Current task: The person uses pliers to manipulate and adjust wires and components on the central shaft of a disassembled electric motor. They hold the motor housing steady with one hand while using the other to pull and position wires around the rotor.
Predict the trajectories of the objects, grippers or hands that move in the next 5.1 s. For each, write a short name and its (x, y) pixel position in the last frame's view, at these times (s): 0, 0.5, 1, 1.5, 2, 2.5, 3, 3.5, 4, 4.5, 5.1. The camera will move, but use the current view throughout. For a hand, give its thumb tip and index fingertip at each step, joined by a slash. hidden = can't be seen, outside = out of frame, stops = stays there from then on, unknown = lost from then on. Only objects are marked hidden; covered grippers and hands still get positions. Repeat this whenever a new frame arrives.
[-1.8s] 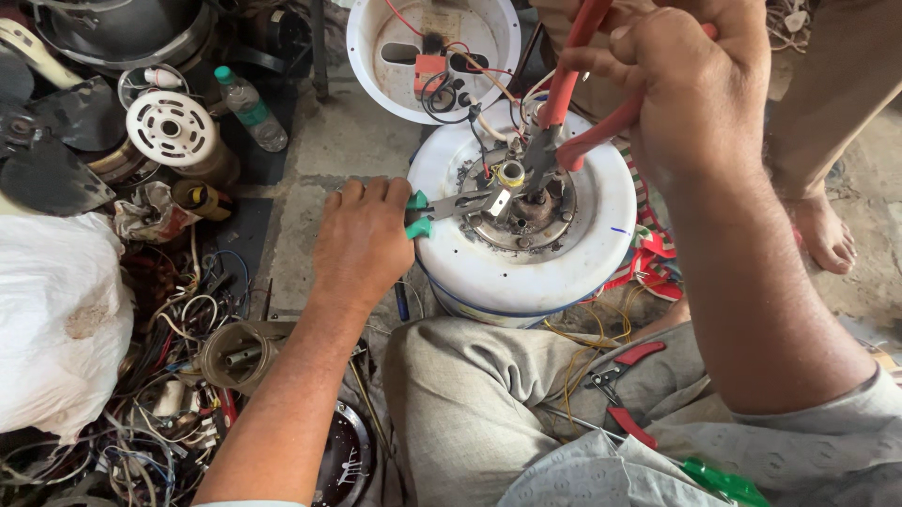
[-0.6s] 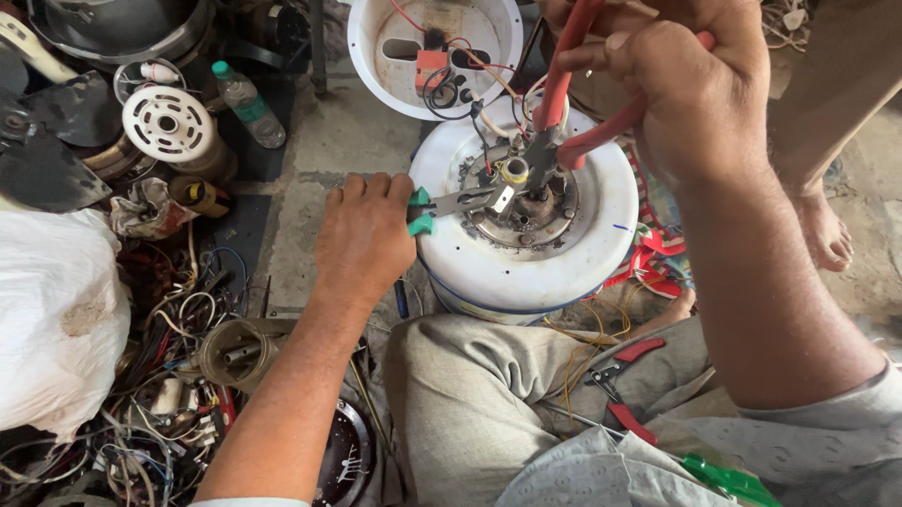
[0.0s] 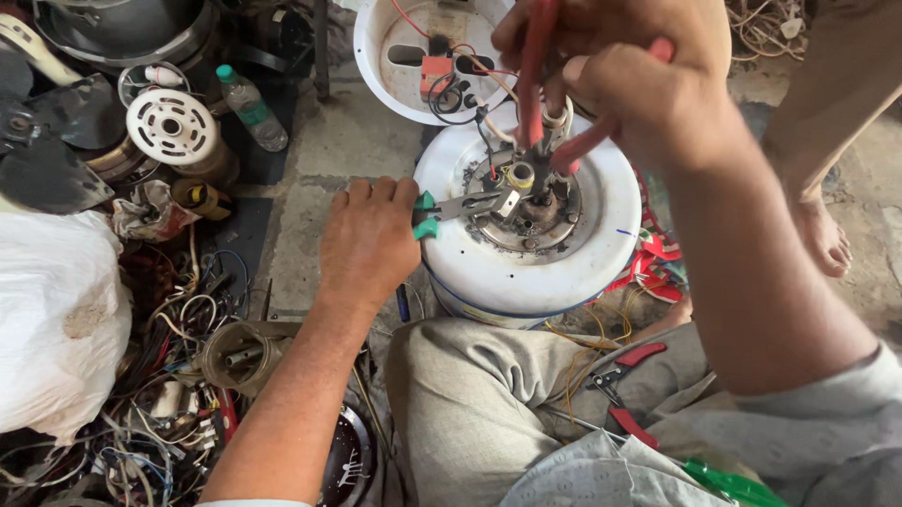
large red-handled pliers: (552, 121) (560, 122) (566, 121) (581, 117) (561, 119) (560, 123) (559, 115) (561, 119) (561, 118) (576, 115) (565, 114)
right hand: (595, 86)/(538, 37) (612, 83)/(561, 26) (630, 67)/outside (652, 65)/outside (636, 90)/(565, 52) (620, 93)/(560, 43) (631, 85)/(565, 36) (592, 72)/(556, 20) (614, 47)/(604, 16) (648, 77)/outside (609, 64)/(568, 11)

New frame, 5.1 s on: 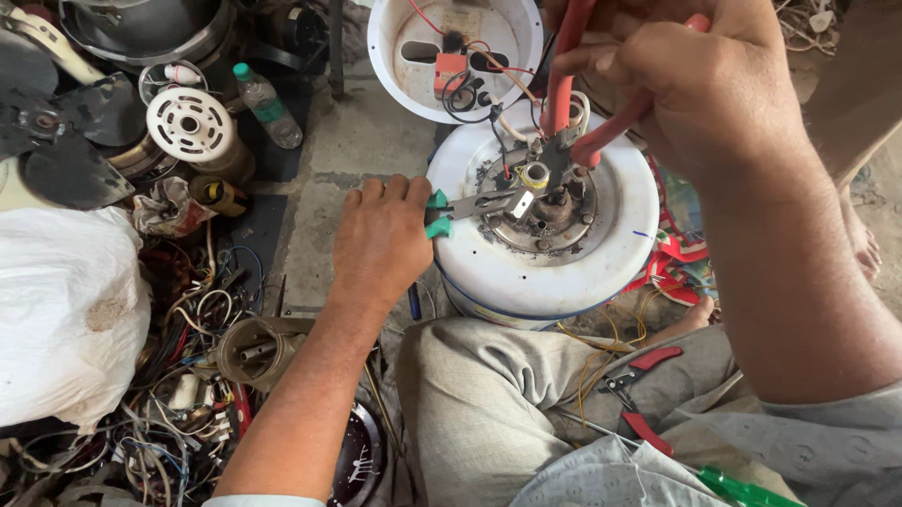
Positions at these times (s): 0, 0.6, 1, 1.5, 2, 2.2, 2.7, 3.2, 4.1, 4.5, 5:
large red-handled pliers: (578, 115) (579, 121) (583, 117) (577, 121) (576, 126) (582, 122) (582, 120) (601, 122) (571, 122) (579, 126) (597, 113)
right hand: (625, 64)/(583, 9) (637, 68)/(578, 31) (635, 57)/(588, 15) (644, 68)/(592, 23) (623, 56)/(580, 8) (632, 67)/(572, 48) (640, 83)/(550, 58) (680, 74)/outside (629, 71)/(534, 43) (625, 55)/(591, 30) (674, 50)/(654, 4)

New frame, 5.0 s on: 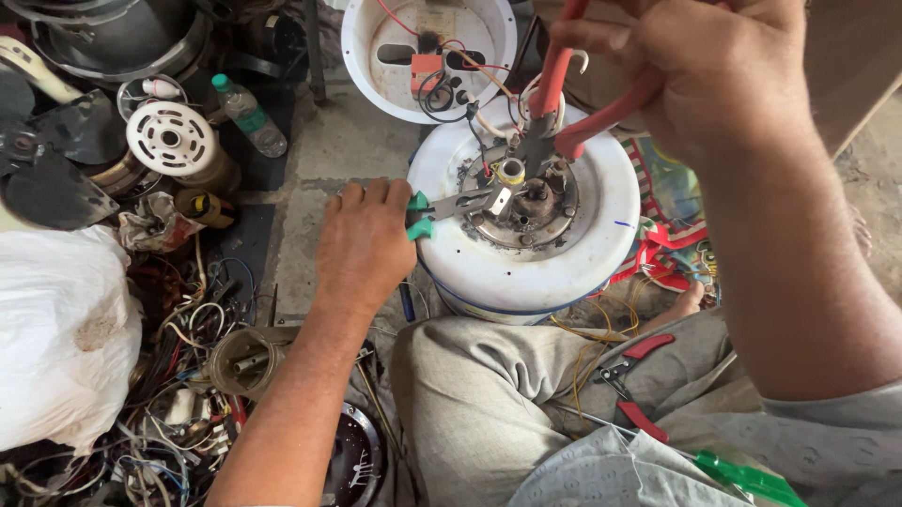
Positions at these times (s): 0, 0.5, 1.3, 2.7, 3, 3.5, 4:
large red-handled pliers: (569, 106) (565, 114) (563, 117) (562, 131) (548, 128) (545, 133) (561, 129)
right hand: (641, 39)/outside (609, 34)/(587, 16) (586, 41)/(567, 26) (604, 64)/(565, 34) (600, 63)/(564, 76) (581, 83)/(520, 67) (607, 82)/(603, 40)

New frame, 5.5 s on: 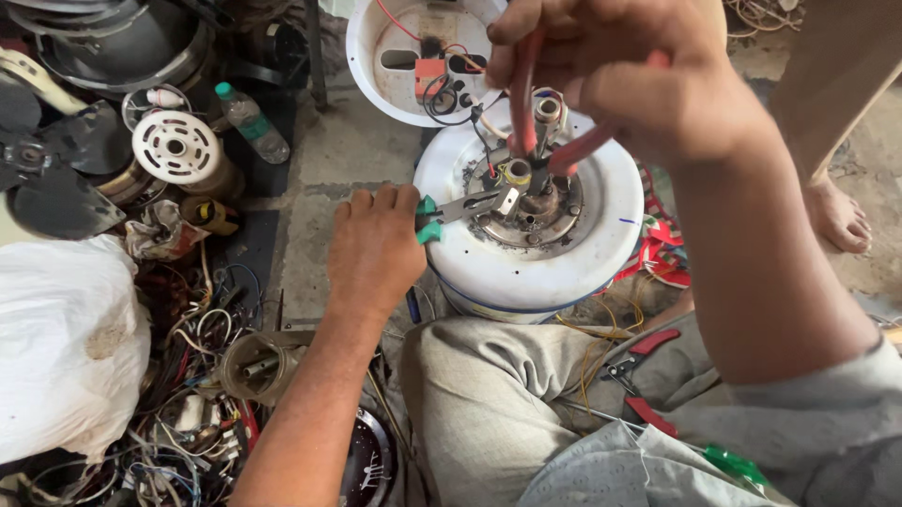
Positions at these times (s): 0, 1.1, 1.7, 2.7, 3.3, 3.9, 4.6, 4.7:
large red-handled pliers: (551, 127) (573, 113) (560, 119) (562, 123) (560, 125) (576, 104) (553, 122) (559, 122)
right hand: (579, 92)/(510, 31) (631, 34)/(613, 8) (596, 80)/(534, 14) (608, 75)/(554, 16) (598, 55)/(547, 41) outside (605, 73)/(530, 66) (626, 67)/(560, 21)

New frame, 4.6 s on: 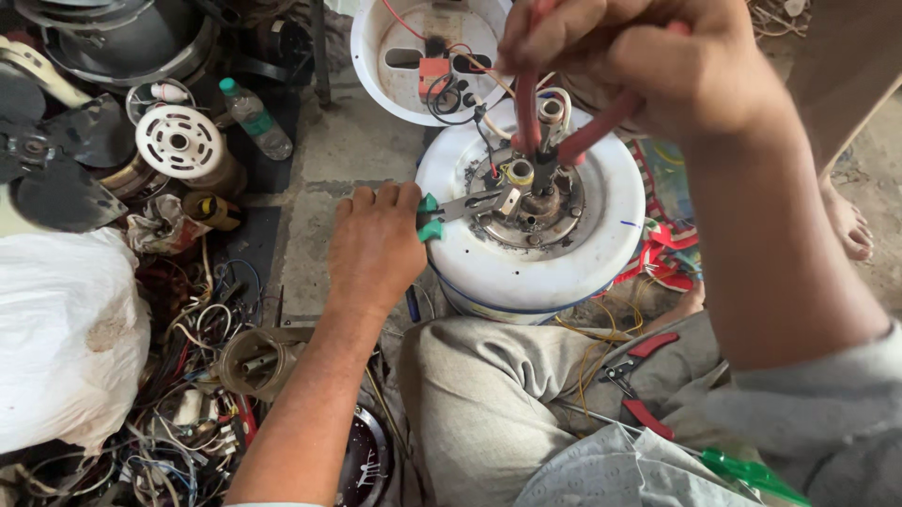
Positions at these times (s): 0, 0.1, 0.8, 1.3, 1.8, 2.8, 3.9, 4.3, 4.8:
large red-handled pliers: (555, 121) (561, 122) (583, 113) (556, 119) (556, 124) (560, 124) (591, 114) (558, 113) (555, 124)
right hand: (609, 74)/(534, 65) (629, 68)/(565, 21) (671, 16)/(652, 35) (606, 39)/(587, 54) (588, 49)/(564, 24) (601, 82)/(565, 44) outside/(694, 5) (617, 47)/(578, 34) (615, 80)/(585, 88)

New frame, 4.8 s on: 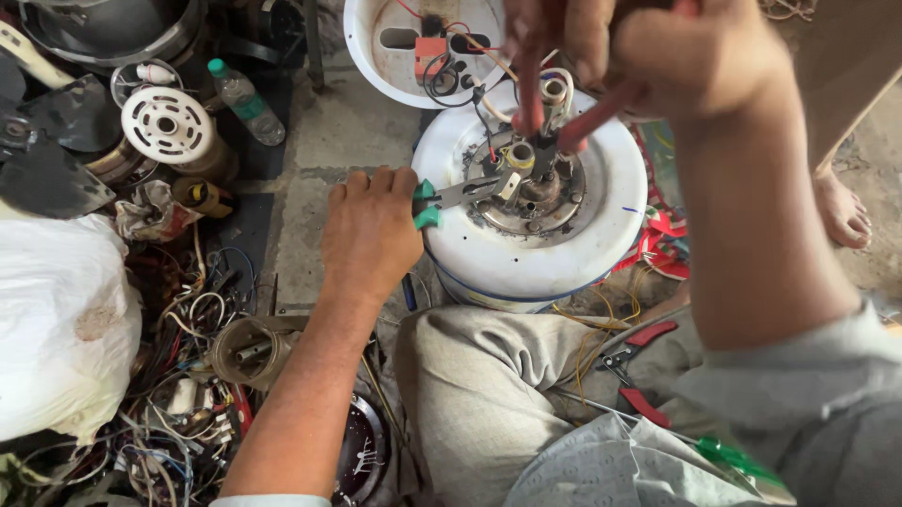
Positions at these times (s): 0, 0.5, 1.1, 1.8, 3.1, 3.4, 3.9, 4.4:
large red-handled pliers: (557, 107) (567, 110) (593, 111) (658, 207) (617, 195) (621, 190) stops
right hand: (621, 61)/(589, 69) (619, 57)/(576, 44) outside (730, 221)/(739, 213) (691, 240)/(668, 188) (684, 246)/(663, 177) (685, 253)/(666, 176) (684, 239)/(674, 184)

